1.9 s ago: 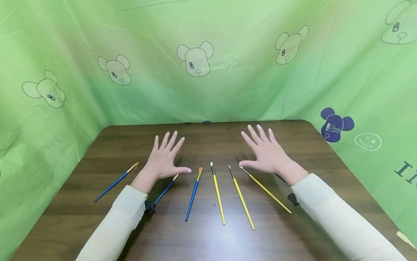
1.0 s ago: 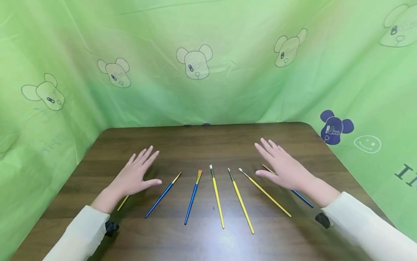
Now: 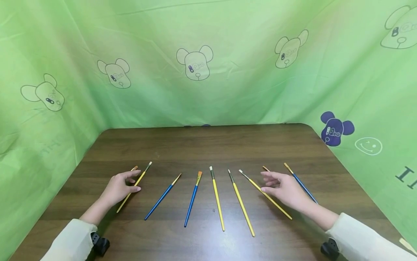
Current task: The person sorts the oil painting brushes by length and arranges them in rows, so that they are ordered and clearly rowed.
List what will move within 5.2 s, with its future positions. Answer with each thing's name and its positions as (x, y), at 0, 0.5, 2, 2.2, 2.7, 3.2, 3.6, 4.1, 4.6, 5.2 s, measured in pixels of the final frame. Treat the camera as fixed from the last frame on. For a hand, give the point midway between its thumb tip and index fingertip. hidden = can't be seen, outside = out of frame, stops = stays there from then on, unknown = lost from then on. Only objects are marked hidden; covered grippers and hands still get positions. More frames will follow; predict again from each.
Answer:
thin yellow paintbrush: (135, 187) (135, 188) (135, 185) (137, 182) (155, 170) (177, 156) (194, 147) (204, 142) stops
thin yellow paintbrush: (265, 194) (265, 194) (265, 192) (264, 189) (255, 172) (244, 156) (235, 147) (228, 143) (224, 143) (221, 145)
left hand: (151, 180) (152, 182) (151, 179) (153, 176) (171, 164) (190, 153) (207, 144) (216, 141) stops
right hand: (272, 181) (268, 188) (271, 184) (271, 182) (262, 166) (253, 152) (244, 143) (237, 140) (233, 139) (231, 142)

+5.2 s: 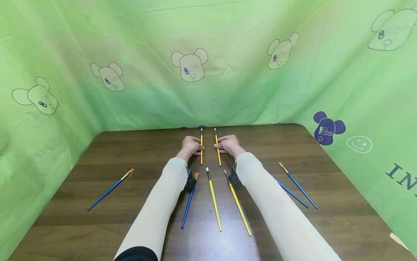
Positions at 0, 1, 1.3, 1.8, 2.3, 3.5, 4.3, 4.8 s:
left hand: (214, 145) (215, 148) (215, 148) (215, 148) (216, 148) (215, 146) (215, 161) (224, 181)
right hand: (227, 143) (226, 146) (226, 146) (226, 145) (226, 145) (227, 142) (234, 153) (241, 164)

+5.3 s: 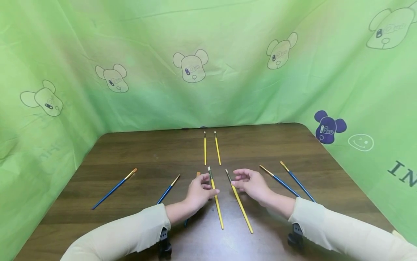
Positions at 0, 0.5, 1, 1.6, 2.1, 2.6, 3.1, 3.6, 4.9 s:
long yellow paintbrush: (216, 197) (216, 198) (216, 197) (215, 196) (216, 193) (216, 193) (215, 193) (213, 186) (188, 153)
long yellow paintbrush: (239, 201) (239, 201) (241, 201) (251, 199) (251, 199) (255, 196) (257, 196) (258, 194) (241, 153)
left hand: (226, 184) (227, 184) (228, 187) (230, 188) (231, 187) (230, 188) (229, 187) (227, 182) (200, 148)
right hand: (244, 178) (244, 188) (246, 189) (255, 189) (255, 189) (258, 189) (261, 189) (261, 185) (249, 145)

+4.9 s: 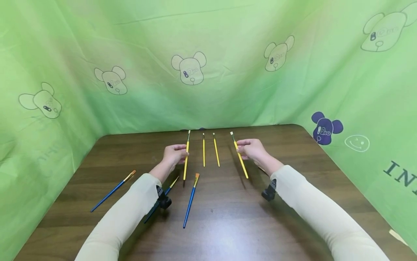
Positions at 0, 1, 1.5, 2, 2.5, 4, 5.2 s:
long yellow paintbrush: (239, 154) (233, 148) (231, 148) stops
right hand: (247, 146) (242, 141) (240, 142) (239, 143) (239, 143) (239, 143) (243, 140)

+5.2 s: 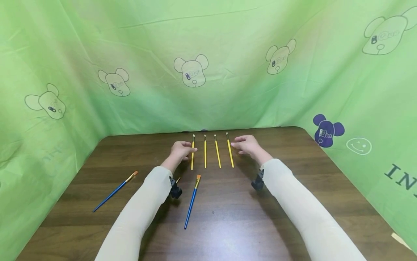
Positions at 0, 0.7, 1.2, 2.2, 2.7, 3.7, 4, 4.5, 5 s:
wide flat blue paintbrush: (192, 202) (192, 202) (192, 202) (192, 202) (192, 201) (190, 201) (191, 201) (198, 204) (199, 206)
flat blue paintbrush: (289, 189) (289, 189) (289, 189) (283, 187) (284, 189) (284, 190) (279, 190) (261, 189) (239, 197)
left hand: (205, 147) (205, 166) (207, 185) (208, 191) (208, 192) (206, 191) (207, 189) (213, 193) (215, 193)
right hand: (245, 142) (264, 151) (278, 164) (283, 178) (284, 180) (284, 180) (280, 179) (266, 177) (249, 185)

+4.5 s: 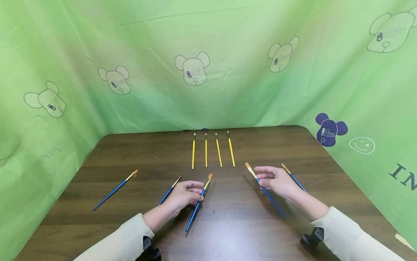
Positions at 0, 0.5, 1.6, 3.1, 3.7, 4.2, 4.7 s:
wide flat blue paintbrush: (199, 204) (200, 206) (206, 202) stops
flat blue paintbrush: (265, 191) (245, 200) (226, 200) stops
right hand: (267, 176) (250, 185) (234, 187) stops

